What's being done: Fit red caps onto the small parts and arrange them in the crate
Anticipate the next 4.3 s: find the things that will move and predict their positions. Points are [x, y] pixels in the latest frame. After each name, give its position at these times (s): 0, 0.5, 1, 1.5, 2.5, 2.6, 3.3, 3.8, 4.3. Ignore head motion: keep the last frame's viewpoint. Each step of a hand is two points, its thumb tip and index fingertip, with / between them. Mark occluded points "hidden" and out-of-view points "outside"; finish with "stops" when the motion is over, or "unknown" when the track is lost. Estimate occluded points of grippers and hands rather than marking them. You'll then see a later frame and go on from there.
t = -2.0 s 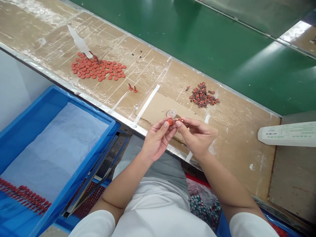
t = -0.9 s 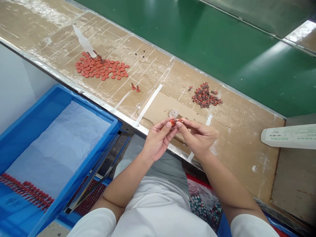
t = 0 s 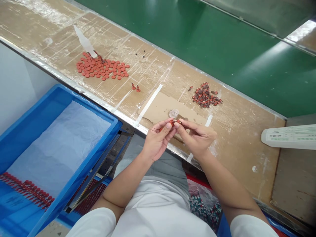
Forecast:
small black and red figurine: [178, 121] [177, 122] [178, 122] [178, 121] [176, 125] [175, 125] [144, 84] stops
round red cap: [172, 122] [171, 122] [172, 123] [172, 123] [171, 131] [170, 131] [143, 89] stops
handful of red caps: hidden hidden hidden hidden hidden hidden [137, 132] [122, 132] [122, 131]
left hand: [171, 124]/[171, 120] [170, 125]/[171, 119] [171, 125]/[171, 119] [171, 125]/[171, 119] [170, 131]/[170, 126] [169, 131]/[169, 126] [136, 123]/[146, 118] [121, 124]/[129, 117] [117, 123]/[130, 114]
right hand: [177, 127]/[180, 120] [175, 127]/[179, 121] [177, 128]/[180, 121] [176, 126]/[180, 118] [174, 130]/[176, 123] [172, 130]/[175, 123] [142, 87]/[146, 84] [142, 85]/[143, 83] [145, 84]/[144, 79]

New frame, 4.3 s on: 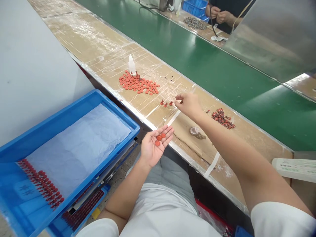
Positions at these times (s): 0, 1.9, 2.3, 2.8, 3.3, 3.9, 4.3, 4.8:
handful of red caps: [159, 139] [146, 140] [152, 139] [166, 147] [174, 147] [175, 149] [177, 150] [183, 152]
left hand: [157, 131]/[167, 126] [144, 131]/[152, 125] [147, 129]/[157, 123] [165, 134]/[176, 130] [173, 136]/[181, 137] [176, 139]/[180, 139] [178, 139]/[182, 140] [188, 141]/[193, 141]
right hand: [176, 103]/[175, 99] [155, 86]/[156, 82] [162, 108]/[159, 106] [172, 149]/[166, 141] [179, 147]/[174, 140] [181, 145]/[177, 138] [185, 148]/[179, 144] [195, 150]/[195, 139]

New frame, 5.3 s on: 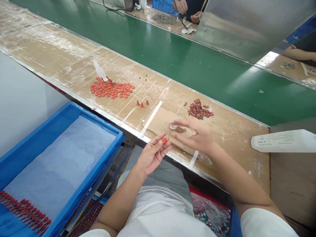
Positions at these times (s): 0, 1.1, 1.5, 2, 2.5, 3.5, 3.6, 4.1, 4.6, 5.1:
small black and red figurine: [186, 103] [184, 103] [183, 117] [179, 120] [178, 121] [182, 118] [183, 119] [179, 134] [176, 135] [174, 136]
round red cap: [163, 140] [159, 140] [163, 131] [168, 134] [167, 135] [167, 135] [168, 134] [171, 137] [169, 137] [168, 137]
left hand: [162, 141]/[164, 135] [158, 141]/[158, 136] [161, 134]/[162, 129] [167, 137]/[167, 131] [167, 137]/[167, 132] stops
right hand: [177, 132]/[175, 120] [182, 104]/[184, 102] [183, 119]/[185, 115] [180, 122]/[181, 118] [179, 122]/[178, 122] [182, 121]/[183, 117] [184, 121]/[185, 117] [178, 138]/[180, 134] [175, 140]/[178, 135] [173, 140]/[176, 135]

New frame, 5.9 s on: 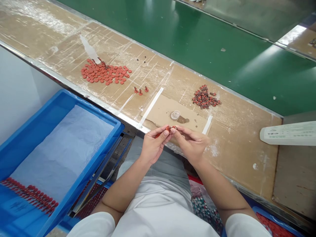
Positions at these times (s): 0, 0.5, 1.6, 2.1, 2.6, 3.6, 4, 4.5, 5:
small black and red figurine: [174, 128] [172, 129] [174, 127] [175, 130] [171, 129] [151, 82] [150, 85] stops
round red cap: [168, 129] [167, 130] [168, 131] [170, 134] [166, 135] [151, 87] stops
handful of red caps: hidden hidden hidden hidden hidden [126, 135] [127, 135] [136, 139] [141, 140]
left hand: [168, 132]/[167, 126] [168, 134]/[167, 127] [168, 132]/[167, 126] [168, 134]/[167, 129] [163, 135]/[163, 130] [123, 125]/[134, 118] [120, 124]/[133, 115] [130, 125]/[144, 118] [135, 125]/[149, 120]
right hand: [173, 132]/[176, 127] [172, 134]/[175, 128] [173, 131]/[176, 126] [173, 134]/[175, 129] [168, 135]/[169, 129] [149, 86]/[150, 85] [150, 90]/[149, 86] [145, 138]/[138, 133] [150, 138]/[143, 131]

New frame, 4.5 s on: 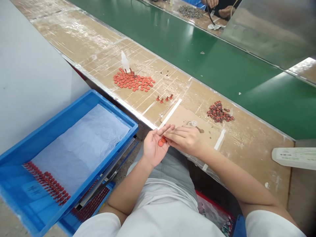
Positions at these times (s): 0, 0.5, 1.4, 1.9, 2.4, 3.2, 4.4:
small black and red figurine: hidden hidden hidden hidden [204, 109] [209, 121] [200, 121]
round red cap: hidden hidden [173, 134] [176, 134] [177, 134] [179, 136] [181, 136]
left hand: [158, 128]/[171, 124] [162, 129]/[174, 126] [171, 134]/[171, 129] [175, 137]/[175, 131] [177, 137]/[177, 132] [179, 139]/[179, 133] [180, 138]/[180, 133]
right hand: [169, 141]/[163, 137] [172, 142]/[167, 135] [188, 138]/[187, 134] unknown

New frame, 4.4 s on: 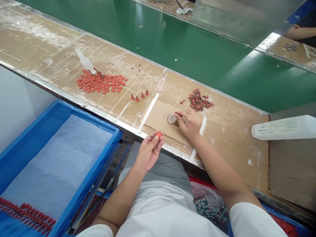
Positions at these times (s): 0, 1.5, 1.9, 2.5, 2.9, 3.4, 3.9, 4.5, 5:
small black and red figurine: [177, 114] [168, 135] [167, 135] [165, 135] [164, 136] [164, 138] [168, 137] [169, 135] [169, 140]
round red cap: [159, 134] [162, 137] [161, 136] [161, 137] [160, 137] [160, 138] [162, 138] [163, 139] [164, 144]
left hand: [158, 137]/[158, 132] [161, 138]/[162, 133] [160, 138]/[161, 133] [160, 138]/[160, 133] [159, 139]/[159, 134] [160, 141]/[160, 135] [162, 141]/[161, 135] [164, 143]/[162, 135] [163, 145]/[161, 140]
right hand: [177, 117]/[176, 113] [170, 140]/[171, 134] [168, 140]/[168, 135] [166, 140]/[166, 134] [165, 141]/[164, 136] [165, 142]/[165, 137] [168, 141]/[169, 136] [168, 140]/[170, 134] [167, 145]/[168, 139]

